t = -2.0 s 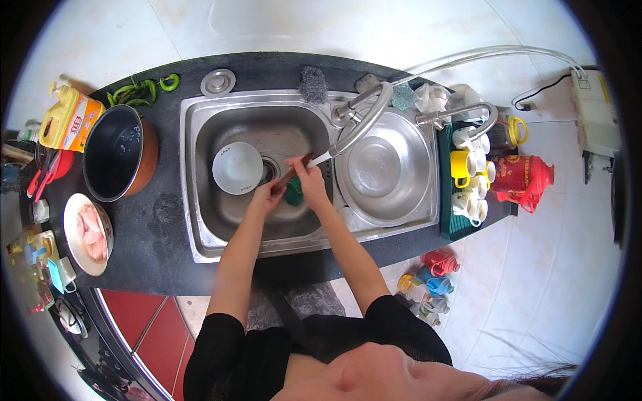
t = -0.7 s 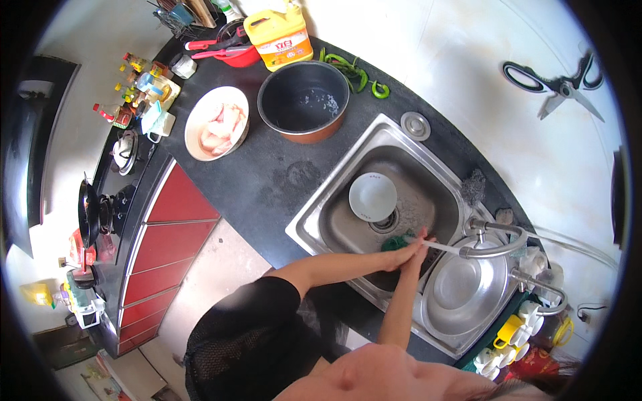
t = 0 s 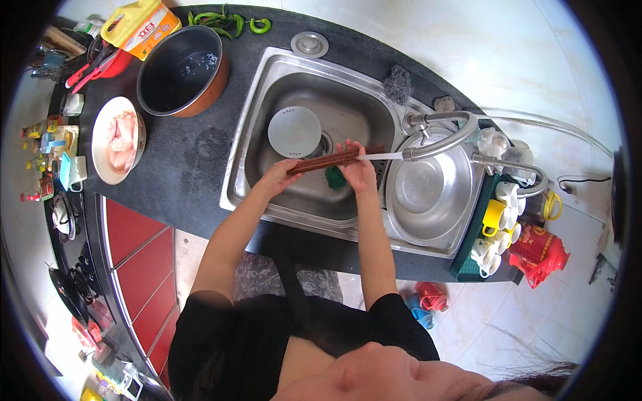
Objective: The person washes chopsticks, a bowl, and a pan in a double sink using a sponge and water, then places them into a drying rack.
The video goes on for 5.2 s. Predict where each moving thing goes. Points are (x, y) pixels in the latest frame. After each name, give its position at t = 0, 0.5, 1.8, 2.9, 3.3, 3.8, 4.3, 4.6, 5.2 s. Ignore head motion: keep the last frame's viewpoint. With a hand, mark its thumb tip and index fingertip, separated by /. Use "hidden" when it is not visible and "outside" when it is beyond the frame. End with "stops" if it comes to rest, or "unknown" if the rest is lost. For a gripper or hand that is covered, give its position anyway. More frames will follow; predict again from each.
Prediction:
bunch of brown wooden chopsticks: (326, 161) (320, 161) (329, 159) (361, 156) (364, 154) (360, 154) (360, 136) (359, 141) (324, 174)
left hand: (296, 160)/(301, 161) (287, 156)/(290, 159) (293, 155)/(297, 158) (334, 151)/(338, 156) (336, 154)/(339, 159) (325, 144)/(328, 151) (320, 177)/(314, 152) (268, 213)/(259, 183) (155, 241)/(141, 236)
right hand: (363, 149)/(357, 144) (361, 154)/(362, 150) (370, 149)/(368, 143) (378, 147)/(375, 144) (369, 148)/(369, 143) (380, 150)/(375, 148) (363, 128)/(363, 129) (343, 146)/(346, 145) (313, 173)/(318, 171)

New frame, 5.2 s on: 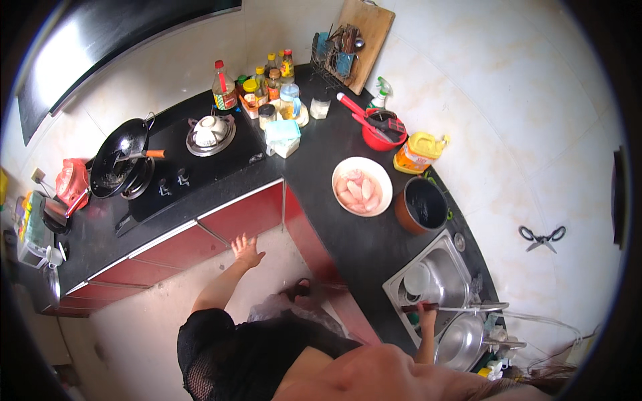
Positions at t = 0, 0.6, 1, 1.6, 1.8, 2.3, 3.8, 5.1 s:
bunch of brown wooden chopsticks: (421, 307) (465, 180) (369, 38) (363, 36) (363, 35) (356, 34) (348, 42) (348, 42)
left hand: (265, 254)/(254, 237) (225, 266)/(218, 267) (202, 292)/(199, 296) (202, 276)/(199, 280) (205, 276)/(203, 281) (210, 272)/(207, 277) (218, 250)/(216, 255) (395, 289)/(393, 289)
right hand: (425, 301)/(426, 303) (463, 170)/(463, 177) (369, 33)/(371, 38) (359, 26)/(363, 34) (359, 27)/(363, 35) (351, 27)/(357, 34) (434, 133)/(436, 130) (403, 289)/(407, 292)

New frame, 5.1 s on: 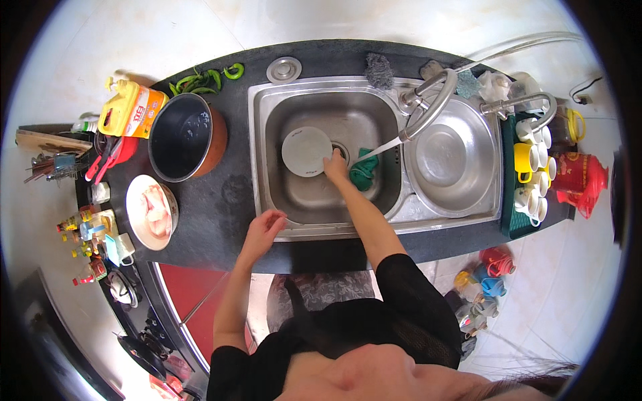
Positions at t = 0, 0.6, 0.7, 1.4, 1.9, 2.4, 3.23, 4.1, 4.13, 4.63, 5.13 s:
white ceramic bowl: (307, 151) (348, 150) (345, 147) (351, 148) (348, 162) (346, 140) (340, 151) (349, 136) (349, 134) (348, 159) (344, 159)
green scouring cloth: (363, 170) (363, 170) (362, 169) (350, 160) (349, 152) (352, 167) (351, 136) (361, 162) (360, 159) (355, 127) (354, 140)
left hand: (281, 220)/(283, 218) (341, 154)/(330, 150) (342, 158)/(329, 146) (343, 143)/(334, 137) (331, 146)/(331, 147) (333, 142)/(328, 136) (342, 162)/(343, 160) (347, 139)/(352, 140) (347, 139)/(351, 141) (350, 141)/(355, 155) (351, 168)/(353, 161)
right hand: (324, 159)/(333, 155) (359, 167)/(354, 166) (361, 170)/(360, 167) (352, 152)/(352, 146) (335, 150)/(336, 141) (354, 157)/(361, 154) (350, 153)/(353, 140) (346, 165)/(350, 161) (347, 164)/(350, 160) (356, 135)/(362, 128) (346, 155)/(354, 148)

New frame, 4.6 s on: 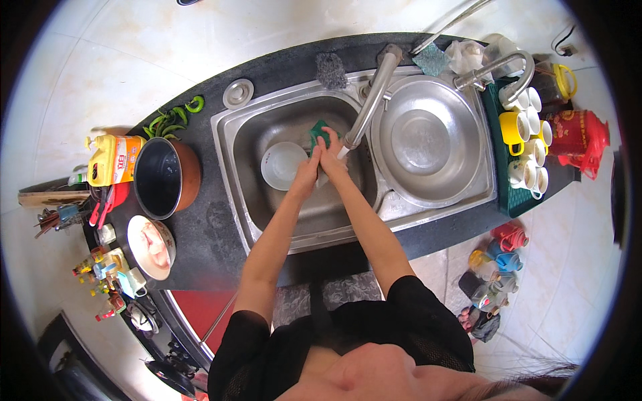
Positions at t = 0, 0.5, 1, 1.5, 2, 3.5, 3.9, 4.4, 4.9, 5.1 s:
white ceramic bowl: (323, 165) (320, 165) (316, 152) (322, 155) (316, 164) (217, 244) stops
white ceramic bowl: (283, 165) (283, 165) (283, 165) (283, 165) (283, 165) (324, 159) (297, 168) (291, 167) (315, 155) (325, 175)
green scouring cloth: (320, 133) (320, 147) (328, 181) (334, 182) (341, 191) (338, 192) (338, 192) (329, 184) (322, 159) (338, 167)
left hand: (319, 148)/(329, 160) (325, 175)/(328, 166) (310, 153)/(316, 150) (332, 179)/(332, 170) (302, 172)/(297, 149) (219, 247)/(202, 241) (308, 189)/(307, 181) (299, 175)/(300, 166) (313, 175)/(316, 164) (325, 186)/(330, 174)
right hand: (326, 140)/(331, 131) (318, 162)/(326, 154) (334, 159)/(341, 159) (336, 162)/(343, 156) (334, 163)/(341, 159) (346, 159)/(352, 138) (328, 159)/(327, 158) (329, 181)/(329, 168) (299, 167)/(295, 153) (323, 138)/(325, 137)

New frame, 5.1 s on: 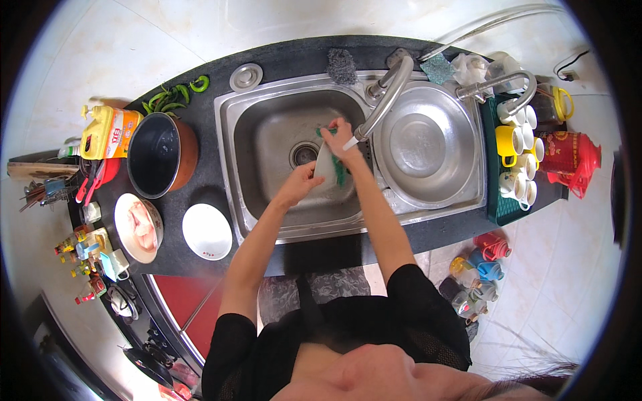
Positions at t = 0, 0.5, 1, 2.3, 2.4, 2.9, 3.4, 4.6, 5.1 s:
white ceramic bowl: (327, 166) (315, 151) (311, 152) (298, 151) (297, 151) (298, 150) hidden (315, 151) (322, 153)
green scouring cloth: (338, 160) (323, 176) (331, 163) (322, 164) (318, 162) (324, 160) (324, 168) hidden hidden
left hand: (324, 178)/(329, 167) (308, 153)/(309, 146) (309, 156)/(306, 148) (295, 156)/(289, 148) stops
right hand: (325, 130)/(326, 130) (331, 162)/(338, 154) (336, 146)/(343, 141) (319, 160)/(325, 160) (315, 162)/(322, 162) (320, 160)/(330, 160) (316, 165)/(327, 155) (334, 149)/(331, 146) (340, 151)/(335, 146)

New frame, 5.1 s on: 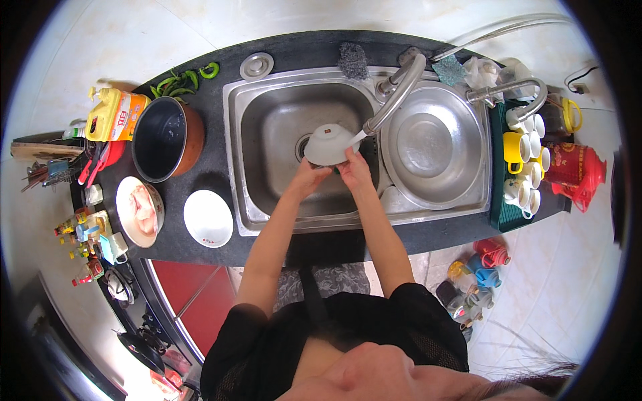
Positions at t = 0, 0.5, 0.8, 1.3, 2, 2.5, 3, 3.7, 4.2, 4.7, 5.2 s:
white ceramic bowl: (208, 219) (208, 219) (208, 219) (208, 219) (208, 219) (208, 219) (208, 219) (208, 219) (208, 219) (208, 219) (211, 190)
white ceramic bowl: (330, 145) (315, 154) (304, 155) (323, 159) (325, 154) (327, 151) (349, 139) (336, 159) (306, 172) (223, 247) (219, 155)
green scouring cloth: hidden (345, 144) (341, 148) (310, 165) (320, 170) (345, 182) (345, 182) (345, 182) (345, 182) (345, 182) hidden
left hand: (330, 166)/(318, 149) (303, 154)/(308, 153) (296, 167)/(292, 153) (295, 150)/(304, 154) (310, 151)/(307, 143) (318, 154)/(315, 152) (351, 159)/(348, 154) (321, 181)/(324, 173) (307, 191)/(321, 187) (233, 271)/(232, 248) (296, 346)/(302, 350)
right hand: (347, 145)/(343, 140) (333, 163)/(334, 150) (341, 165)/(340, 151) (308, 164)/(305, 158) (316, 156)/(316, 155) (347, 159)/(353, 151) (360, 161)/(370, 135) (397, 121)/(413, 104) (421, 87)/(420, 82) (263, 179)/(270, 169) (245, 149)/(247, 145)

